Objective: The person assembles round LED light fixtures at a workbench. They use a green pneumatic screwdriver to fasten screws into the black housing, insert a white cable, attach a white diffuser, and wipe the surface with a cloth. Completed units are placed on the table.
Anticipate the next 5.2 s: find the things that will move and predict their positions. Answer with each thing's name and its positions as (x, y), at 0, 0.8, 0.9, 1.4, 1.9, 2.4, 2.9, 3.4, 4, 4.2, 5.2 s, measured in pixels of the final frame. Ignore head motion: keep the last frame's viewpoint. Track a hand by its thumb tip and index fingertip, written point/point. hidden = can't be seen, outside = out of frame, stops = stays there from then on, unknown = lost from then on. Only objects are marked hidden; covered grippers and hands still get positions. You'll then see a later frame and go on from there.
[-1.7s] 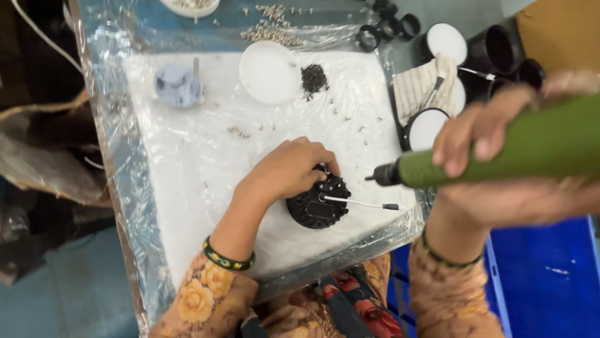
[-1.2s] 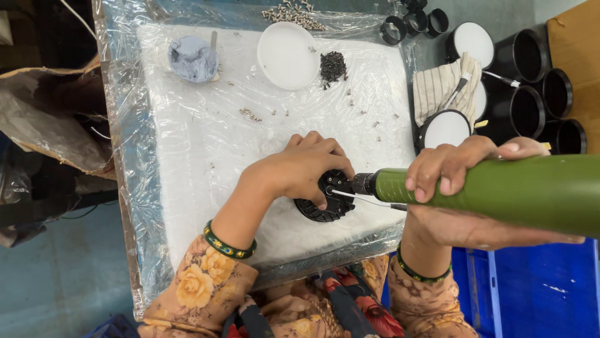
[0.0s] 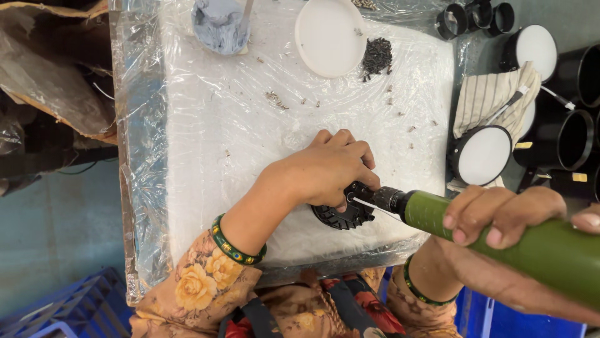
green pneumatic screwdriver: (506, 242) (524, 247) (520, 244) (513, 235) (517, 240) (530, 239) (529, 239) outside outside stops
round black light housing with white cable: (343, 200) (344, 204) (343, 204) (343, 202) (344, 204) (344, 202) (343, 202) (351, 201) (358, 204) stops
left hand: (339, 214)/(374, 194) (337, 215)/(367, 203) (338, 214)/(369, 198) (338, 213)/(365, 202) (338, 213)/(368, 192) (340, 212)/(371, 189) (338, 213)/(368, 190) (354, 206)/(371, 196) (364, 200)/(370, 192) stops
right hand: outside/(581, 216) outside/(581, 224) outside/(570, 218) outside/(566, 207) outside/(550, 223) outside/(564, 214) outside/(545, 213) outside (583, 223)/outside (450, 203)/(453, 188) (401, 222)/(420, 191)

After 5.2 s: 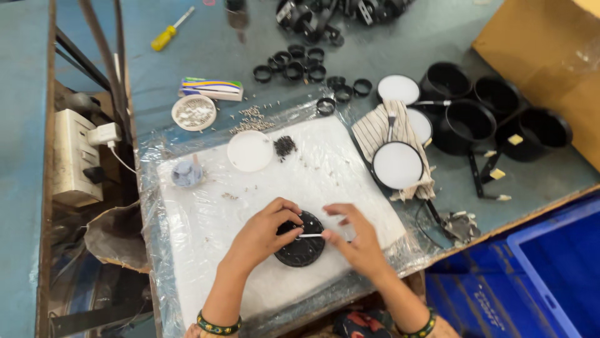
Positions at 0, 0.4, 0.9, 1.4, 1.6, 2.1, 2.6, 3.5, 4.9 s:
green pneumatic screwdriver: (236, 11) (316, 31) (401, 166) (393, 173) (392, 175) (388, 177) (386, 172) (405, 150) hidden
left hand: (299, 233)/(297, 224) (299, 235)/(299, 227) (295, 232)/(294, 223) (295, 232)/(294, 225) (295, 232)/(294, 224) (296, 232)/(295, 224) (297, 231)/(292, 222) (275, 220)/(282, 215) (283, 219)/(281, 208)
right hand: (323, 233)/(328, 206) (266, 20)/outside (315, 189)/(328, 166) (315, 193)/(328, 172) (316, 194)/(329, 174) (310, 194)/(326, 177) (310, 188)/(327, 169) (338, 175)/(352, 156) (290, 237)/(295, 221)

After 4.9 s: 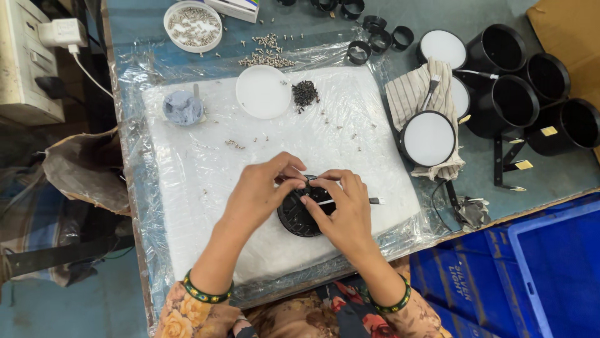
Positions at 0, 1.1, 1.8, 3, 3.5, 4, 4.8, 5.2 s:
left hand: (302, 180)/(301, 166) (304, 177)/(298, 159) (302, 182)/(304, 163) (301, 192)/(294, 185) (300, 186)/(298, 181) (295, 185)/(292, 182) (311, 177)/(300, 159) (341, 203)/(337, 197)
right hand: (305, 201)/(314, 184) (308, 195)/(316, 183) (310, 198)/(316, 187) (308, 206)/(313, 195) (306, 203)/(312, 193) (307, 202)/(312, 191) (362, 224)/(365, 223) (365, 224)/(355, 223)

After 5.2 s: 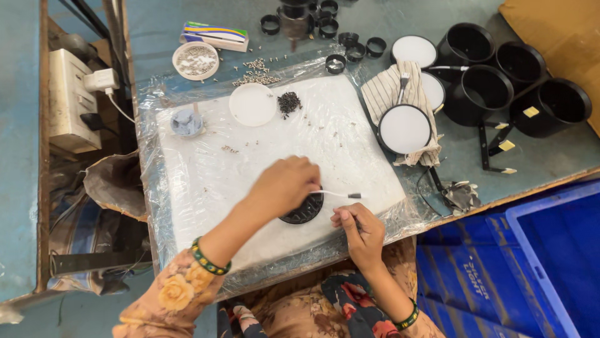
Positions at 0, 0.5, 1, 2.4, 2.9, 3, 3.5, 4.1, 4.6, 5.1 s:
left hand: (319, 192)/(316, 187) (313, 194)/(311, 186) (298, 190)/(292, 180) (291, 193)/(294, 187) (290, 190)/(294, 186) (287, 190)/(292, 185) (289, 189)/(294, 183) (288, 191)/(290, 176) (289, 195)/(288, 187) (291, 207)/(298, 191)
right hand: (345, 211)/(338, 212) (332, 214)/(332, 213) (302, 215)/(318, 185) (286, 225)/(308, 175) (285, 224)/(309, 177) (285, 225)/(310, 178) (286, 222)/(309, 175) (285, 225)/(308, 178) stops

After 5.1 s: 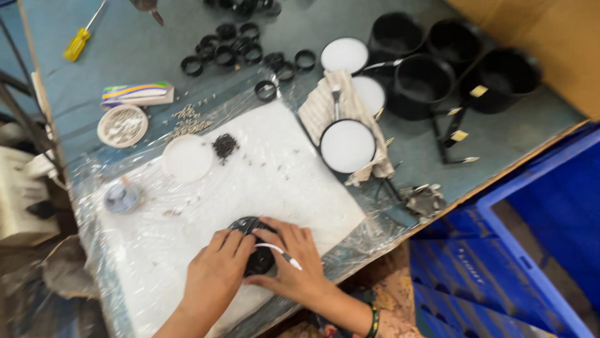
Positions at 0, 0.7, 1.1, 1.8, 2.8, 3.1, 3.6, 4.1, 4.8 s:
small black cable clip: hidden hidden hidden (227, 226) (206, 227) (203, 229) hidden hidden hidden
left hand: (247, 259)/(249, 240) (245, 245)/(243, 238) (235, 253)/(231, 240) (224, 230)/(227, 223) (217, 229)/(214, 223) (215, 226)/(209, 220) (247, 287)/(247, 223) (246, 288)/(245, 221) (246, 286)/(244, 218)
right hand: (248, 284)/(256, 229) (252, 283)/(260, 232) (259, 268)/(264, 235) (261, 226)/(262, 222) (255, 242)/(257, 232) (257, 246)/(254, 242) (255, 242)/(258, 238) stops

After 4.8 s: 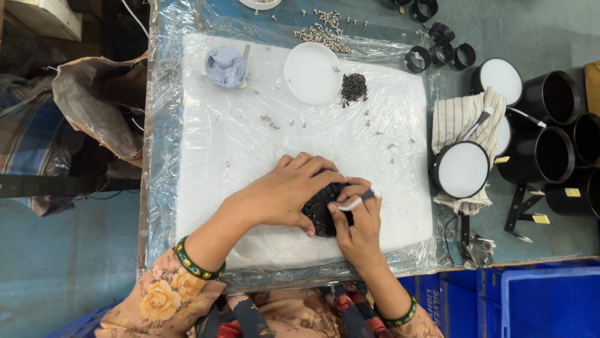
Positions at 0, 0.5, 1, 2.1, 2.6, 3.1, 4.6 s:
left hand: (307, 239)/(343, 179) (309, 236)/(343, 183) (307, 238)/(342, 184) (308, 236)/(343, 183) (309, 235)/(344, 181) (312, 233)/(341, 180) (333, 210)/(338, 204)
right hand: (330, 204)/(337, 203) (339, 212)/(348, 193) (334, 209)/(338, 206) (339, 205)/(337, 205) (337, 204)/(331, 202) (355, 199)/(360, 194) (343, 181)/(346, 178)

